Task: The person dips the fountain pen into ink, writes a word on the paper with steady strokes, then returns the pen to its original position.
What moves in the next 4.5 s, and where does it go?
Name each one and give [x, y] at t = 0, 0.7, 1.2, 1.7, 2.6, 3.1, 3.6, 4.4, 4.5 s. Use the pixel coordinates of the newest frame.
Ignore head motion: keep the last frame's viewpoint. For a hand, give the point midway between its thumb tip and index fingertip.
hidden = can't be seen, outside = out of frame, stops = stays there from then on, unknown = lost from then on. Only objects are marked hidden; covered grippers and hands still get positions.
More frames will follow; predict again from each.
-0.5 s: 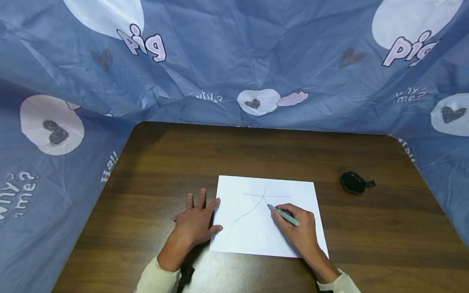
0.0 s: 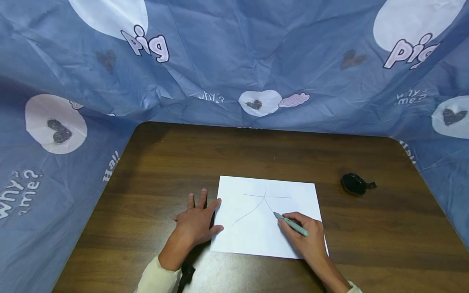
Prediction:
mint green fountain pen: [291, 224] [302, 232] [310, 238] [316, 243] [322, 240] [325, 236] [337, 230] [373, 216] [375, 214]
right hand: [276, 215] [285, 223] [292, 228] [298, 231] [302, 227] [306, 222] [323, 217] [359, 206] [362, 204]

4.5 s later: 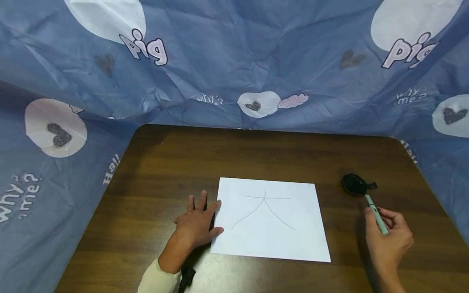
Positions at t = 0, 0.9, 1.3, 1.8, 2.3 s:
mint green fountain pen: [376, 215] [381, 198] stops
right hand: [362, 205] [370, 193] [369, 190] [372, 190] [373, 193]

